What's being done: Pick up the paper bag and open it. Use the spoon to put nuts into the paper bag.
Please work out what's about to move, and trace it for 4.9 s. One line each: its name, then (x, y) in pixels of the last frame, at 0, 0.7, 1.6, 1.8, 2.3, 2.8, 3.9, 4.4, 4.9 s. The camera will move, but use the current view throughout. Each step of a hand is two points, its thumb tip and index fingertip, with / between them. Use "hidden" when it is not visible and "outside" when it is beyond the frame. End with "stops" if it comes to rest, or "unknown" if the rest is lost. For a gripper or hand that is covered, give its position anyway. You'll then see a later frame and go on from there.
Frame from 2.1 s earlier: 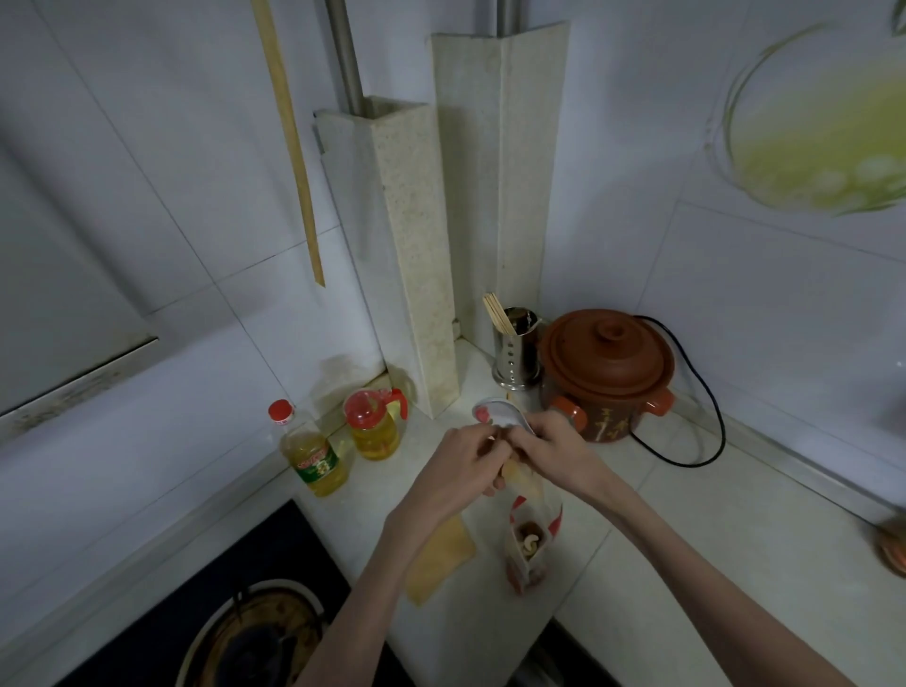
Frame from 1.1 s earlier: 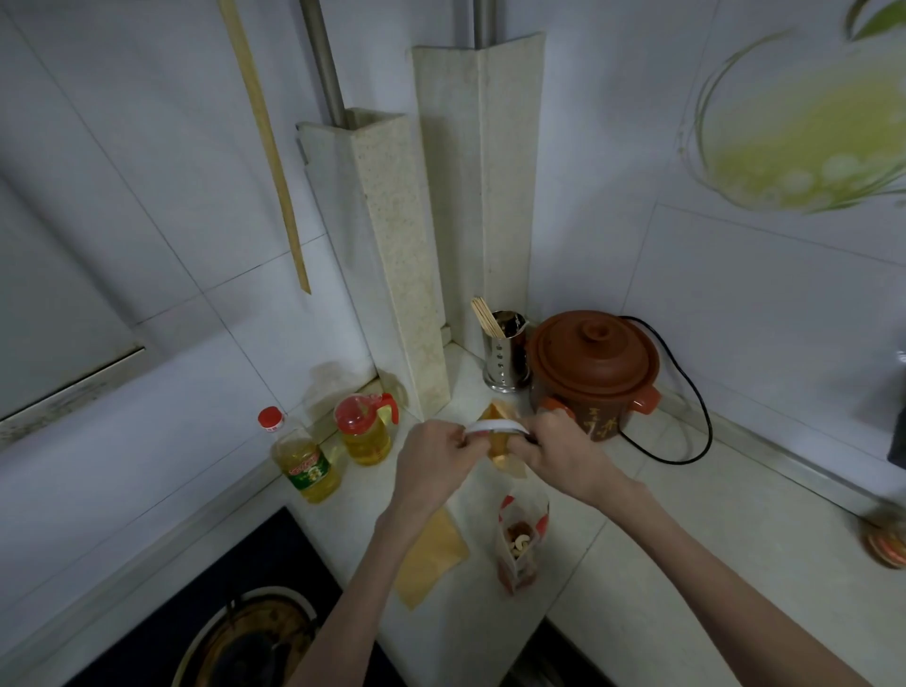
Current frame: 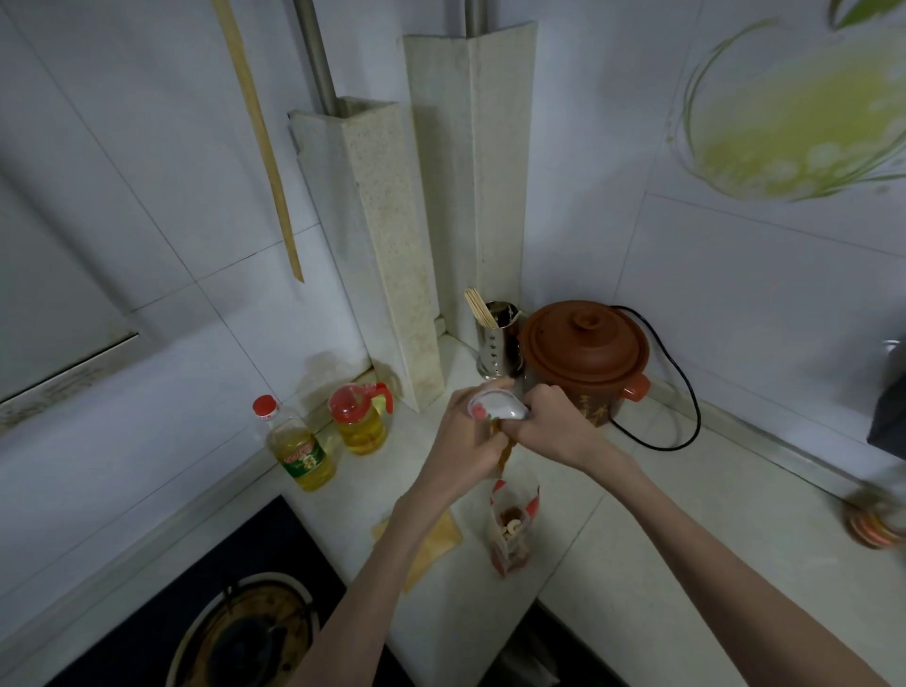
brown paper pouch: (504, 442) (498, 446) (467, 519) (474, 520) (507, 530) (524, 545) (513, 549) (499, 542) (493, 538)
white ceramic spoon: (497, 407) (508, 399) (509, 494) (531, 499) (584, 512) (617, 540) (584, 540) (586, 529) (634, 543)
clear plastic bag of nuts: (512, 528) (512, 528) (512, 528) (503, 539) (568, 512) (588, 536) (576, 538) (560, 525) (557, 526)
left hand: (507, 430)/(525, 389) (557, 487)/(506, 402) (477, 541)/(475, 517) (493, 549)/(485, 517) (533, 547)/(521, 525) (555, 535)/(550, 532) (527, 537)/(517, 528) (511, 529)/(498, 514) (506, 527)/(492, 512)
right hand: (508, 425)/(528, 436) (508, 423)/(528, 446) (509, 473)/(508, 456) (497, 488)/(493, 479) (610, 530)/(617, 534) (657, 554)/(643, 553) (611, 553)/(610, 538) (628, 541)/(607, 529) (657, 544)/(642, 544)

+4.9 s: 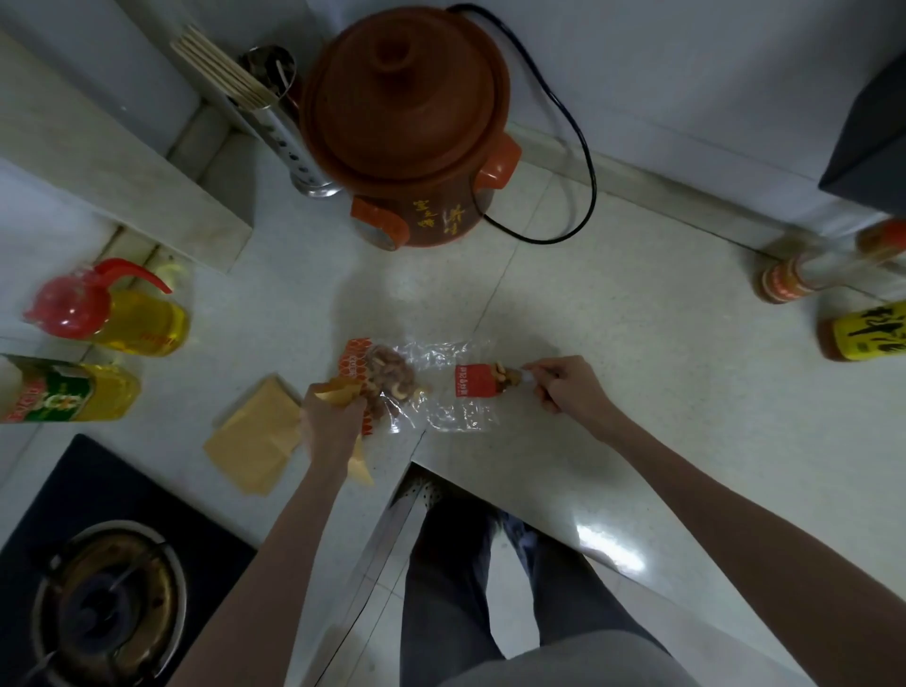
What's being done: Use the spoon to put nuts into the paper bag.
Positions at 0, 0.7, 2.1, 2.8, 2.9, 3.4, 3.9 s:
brown paper pouch: (347, 416) (343, 390) (415, 343) (388, 342) (386, 347) (379, 342) (368, 397)
white ceramic spoon: (511, 377) (549, 359) (428, 321) (398, 325) (416, 307) (524, 308) (536, 360)
left hand: (360, 400)/(342, 385) (375, 393)/(337, 370) (455, 338)/(400, 308) (434, 335)/(376, 302) (424, 347)/(368, 313) (419, 352)/(373, 312) (400, 409)/(368, 375)
right hand: (537, 371)/(521, 376) (592, 355)/(571, 357) (468, 270)/(478, 302) (446, 256)/(471, 288) (469, 248)/(474, 287) (584, 290)/(554, 305) (578, 351)/(563, 361)

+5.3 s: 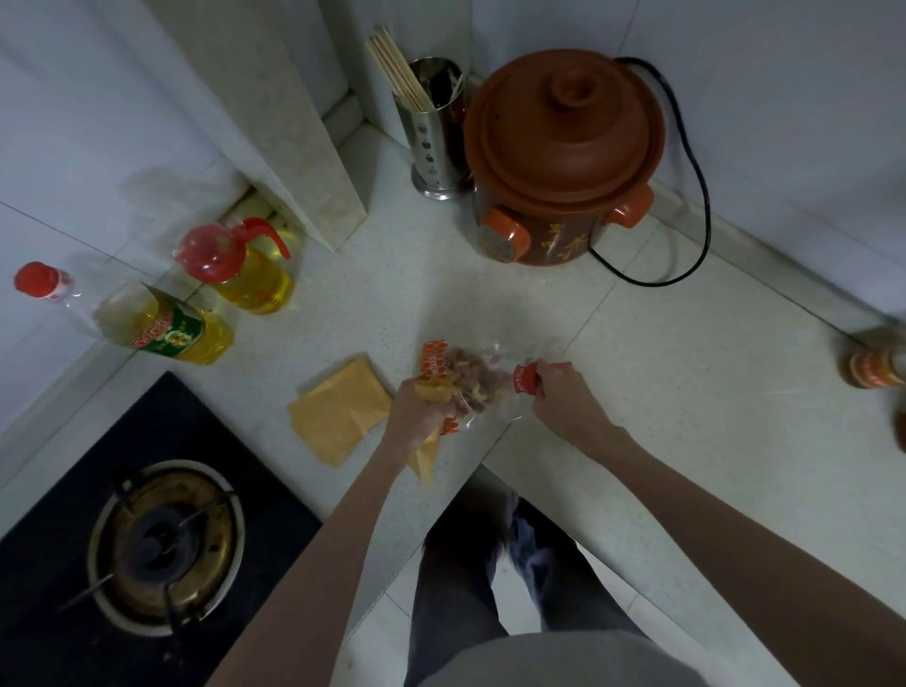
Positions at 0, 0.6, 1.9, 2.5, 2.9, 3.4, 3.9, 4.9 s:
brown paper pouch: (430, 418) (428, 411) (431, 416) (506, 391) (566, 383) (562, 382) (561, 374) (519, 380)
white ceramic spoon: (501, 378) (492, 383) (586, 376) (638, 374) (654, 358) (642, 371) (644, 367) (642, 312)
left hand: (463, 414)/(458, 396) (449, 405)/(451, 403) (454, 403)/(446, 397) (516, 410)/(516, 372) (618, 400)/(566, 356) (603, 402)/(556, 343) (604, 392)/(558, 340) (561, 396)/(516, 352)
right hand: (546, 391)/(527, 386) (501, 380)/(496, 375) (624, 396)/(603, 381) (690, 382)/(659, 378) (719, 346)/(687, 356) (721, 335)/(683, 354) (744, 314)/(700, 338) (727, 276)/(671, 289)

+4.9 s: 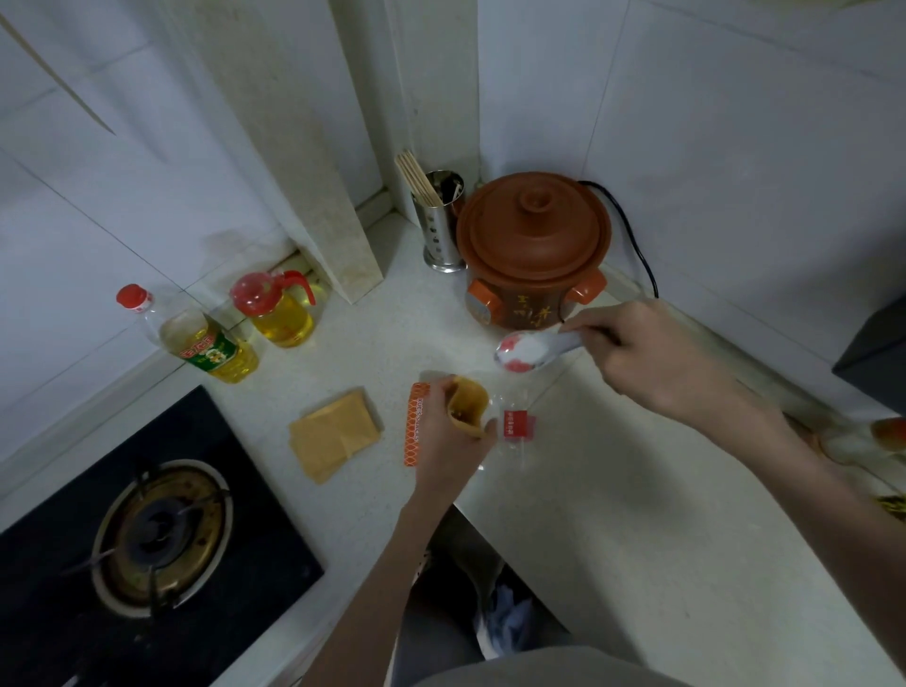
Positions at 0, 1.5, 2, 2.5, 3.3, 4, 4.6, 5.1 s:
brown paper pouch: (467, 407) (421, 427) (412, 427) (406, 426) (404, 430) (417, 421) (475, 423) (448, 409)
white ceramic spoon: (535, 348) (502, 420) (466, 400) (449, 410) (493, 414) (554, 412) (497, 403) (503, 390)
clear plastic bag of nuts: (460, 428) (460, 428) (434, 401) (426, 404) (439, 416) (452, 426) stops
left hand: (500, 424)/(467, 384) (441, 441)/(421, 417) (430, 434)/(424, 423) (421, 429)/(417, 422) (421, 430)/(412, 411) (441, 435)/(417, 404) (508, 428)/(477, 392) (480, 424)/(453, 379)
right hand: (589, 327)/(556, 334) (536, 421)/(515, 416) (499, 404)/(493, 409) (472, 414)/(466, 425) (523, 422)/(511, 412) (592, 425)/(575, 420) (529, 405)/(512, 392) (532, 331)/(518, 352)

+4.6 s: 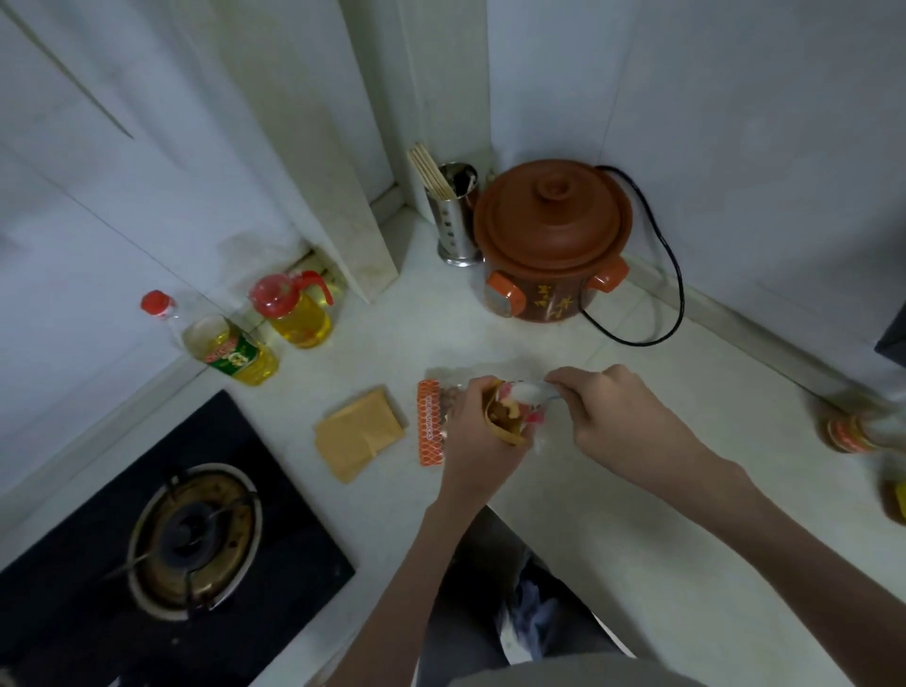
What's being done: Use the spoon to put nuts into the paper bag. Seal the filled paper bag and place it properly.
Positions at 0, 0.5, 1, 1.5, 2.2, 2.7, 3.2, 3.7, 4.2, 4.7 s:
brown paper pouch: (505, 416) (479, 404) (506, 415) (546, 386) (579, 386) (597, 375) (596, 398) (604, 456) (624, 451) (623, 448)
white ceramic spoon: (531, 395) (540, 381) (604, 438) (620, 431) (674, 378) (688, 365) (680, 392) (686, 433) (691, 465) (696, 491)
left hand: (540, 420)/(506, 385) (513, 418)/(482, 373) (495, 359)/(512, 342) (550, 406)/(542, 394) (539, 382)/(544, 385) (545, 370)/(550, 381) (548, 394)/(555, 400) (577, 453)/(574, 446) (598, 441)/(592, 437) (556, 450)/(565, 442)
right hand: (564, 396)/(545, 383) (568, 319)/(553, 342) (535, 375)/(532, 388) (563, 356)/(564, 365) (616, 363)/(650, 389) (641, 348)/(657, 379) (638, 378)/(653, 406) (642, 450)/(646, 462) (658, 445)/(674, 457) (695, 432)/(684, 435)

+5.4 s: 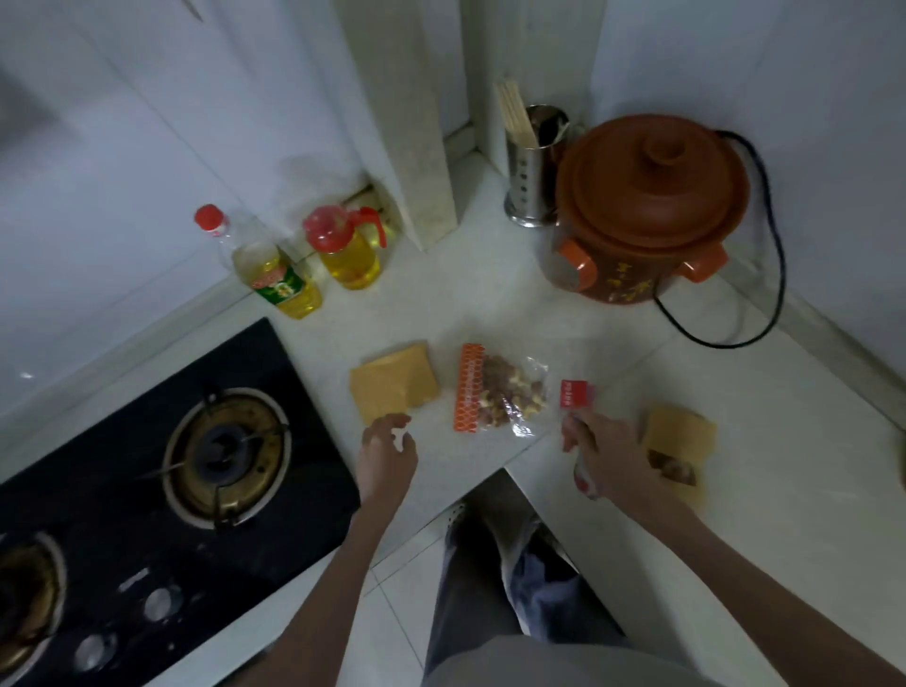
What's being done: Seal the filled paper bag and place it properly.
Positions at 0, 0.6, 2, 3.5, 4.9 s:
brown paper pouch: (395, 382) (395, 382) (474, 117) (467, 275) (395, 291)
white ceramic spoon: (585, 475) (574, 475) (609, 294) (486, 262) (450, 283)
left hand: (406, 436)/(409, 419) (424, 408)/(409, 362) (399, 86)/(399, 80) (443, 245)/(472, 265) (376, 292)/(419, 257)
right hand: (572, 421)/(567, 443) (562, 424)/(560, 445) (562, 162)/(571, 205) (444, 240)/(449, 292) (405, 279)/(457, 322)

